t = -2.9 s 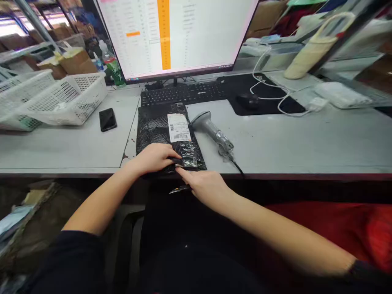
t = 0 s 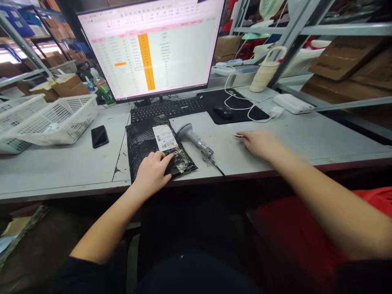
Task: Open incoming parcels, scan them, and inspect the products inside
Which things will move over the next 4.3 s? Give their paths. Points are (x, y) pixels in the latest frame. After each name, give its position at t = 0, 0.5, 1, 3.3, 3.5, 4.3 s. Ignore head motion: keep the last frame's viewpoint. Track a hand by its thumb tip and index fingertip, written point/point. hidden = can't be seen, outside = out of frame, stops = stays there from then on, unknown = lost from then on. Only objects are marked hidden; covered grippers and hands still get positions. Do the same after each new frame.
black plastic mailer bag: (156, 149) (157, 146) (142, 161) (114, 181) (112, 180) (122, 171)
left hand: (166, 172)/(171, 155) (158, 154)/(160, 160) (114, 140)/(116, 142) (24, 154)/(45, 151) (34, 158)/(27, 148) (137, 130)/(135, 133)
right hand: (241, 136)/(238, 133) (175, 162)/(177, 158) (174, 175)/(176, 174) (160, 167)/(163, 167) (157, 153)/(156, 136) (165, 152)/(160, 140)

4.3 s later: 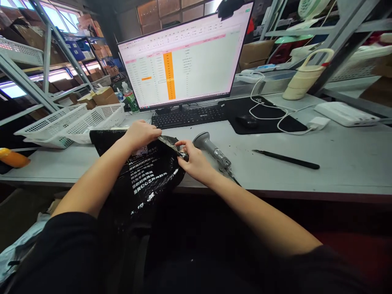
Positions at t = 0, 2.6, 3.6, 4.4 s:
black plastic mailer bag: (140, 171) (146, 167) (151, 166) (157, 168)
black-handled knife: (287, 159) (208, 179) (231, 149) (260, 141)
left hand: (155, 136)/(154, 139) (174, 156)/(176, 155) (165, 147)/(173, 143) (137, 139)/(132, 132)
right hand: (179, 158)/(175, 147) (202, 173)/(195, 168) (216, 154)/(203, 152) (233, 143)/(228, 140)

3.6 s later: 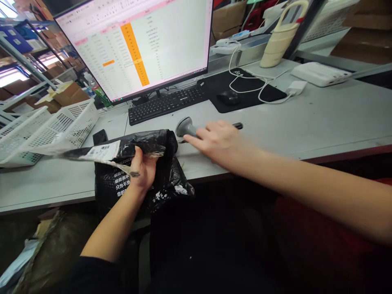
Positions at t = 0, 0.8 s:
black plastic mailer bag: (129, 170) (142, 166)
black-handled knife: (214, 133) (244, 117)
left hand: (140, 144)/(151, 137) (112, 139)/(105, 132)
right hand: (200, 141)/(186, 141) (217, 124)/(212, 121)

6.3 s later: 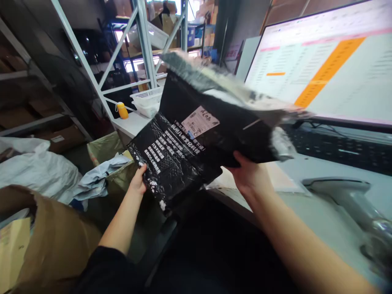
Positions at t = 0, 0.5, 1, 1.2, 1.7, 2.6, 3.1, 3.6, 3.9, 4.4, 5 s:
black plastic mailer bag: (196, 135) (107, 111) (139, 126) (140, 127) (153, 127) stops
gray barcode scanner: (352, 204) (352, 204) (352, 204) (352, 204) (362, 211) outside outside (384, 222) (372, 218) (255, 182) (321, 203)
clear plastic bag: (269, 178) (269, 178) (269, 178) (269, 178) (269, 178) (295, 144) (240, 157) (230, 161) (228, 162) (222, 159) (233, 164)
tan paper envelope: hidden (256, 168) (256, 168) (256, 168) (256, 168) (251, 148) (227, 159) (231, 165) (229, 165) (222, 161) (228, 167)
left hand: (147, 161)/(148, 159) (110, 140)/(111, 132) (142, 138)/(146, 141) (137, 143)/(145, 146) (195, 173)/(183, 152) (210, 115)/(216, 119) (191, 135)/(200, 137) (197, 156)/(201, 146) (195, 154)/(201, 147) (194, 149)/(201, 147) (198, 152)/(194, 143)
right hand: (229, 149)/(232, 136) (218, 162)/(223, 146) (252, 174)/(250, 158) (301, 188)/(301, 165) (355, 211)/(375, 191) (315, 191)/(335, 167) (259, 174)/(269, 158) unknown

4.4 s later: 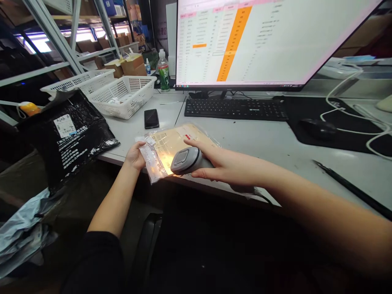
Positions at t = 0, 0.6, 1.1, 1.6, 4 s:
gray barcode scanner: (205, 166) (250, 159) (253, 158) hidden (278, 156)
clear plastic bag: (171, 150) (176, 154) (180, 149) (188, 137) (169, 142)
tan paper envelope: (176, 147) (183, 151) (187, 146) (198, 135) (244, 132)
left hand: (147, 143)/(154, 137) (151, 144)/(146, 135) (161, 139)/(152, 127) (157, 135)/(144, 116) (120, 107)/(118, 97)
right hand: (192, 174)/(185, 138) (236, 144)/(237, 132) (233, 152)/(229, 124) (239, 122)/(230, 124) unknown

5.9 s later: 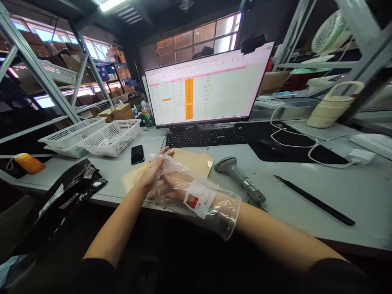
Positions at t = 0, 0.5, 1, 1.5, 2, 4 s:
gray barcode scanner: (239, 178) (239, 178) (239, 178) (239, 178) (247, 179) (260, 192)
clear plastic bag: (193, 196) (158, 179) (206, 227) (214, 217) (210, 209) hidden
small product with white tag: (163, 181) (195, 187) (203, 182) (190, 180) (178, 171) hidden
left hand: (163, 156)/(168, 148) (125, 161)/(127, 158) (197, 204)/(199, 173) (194, 186)/(194, 175) (179, 172)/(182, 162) unknown
right hand: (164, 194)/(156, 175) (194, 193)/(190, 186) (208, 177)/(196, 189) (230, 173)/(232, 157) (245, 178)/(242, 159) (266, 143)/(265, 139)

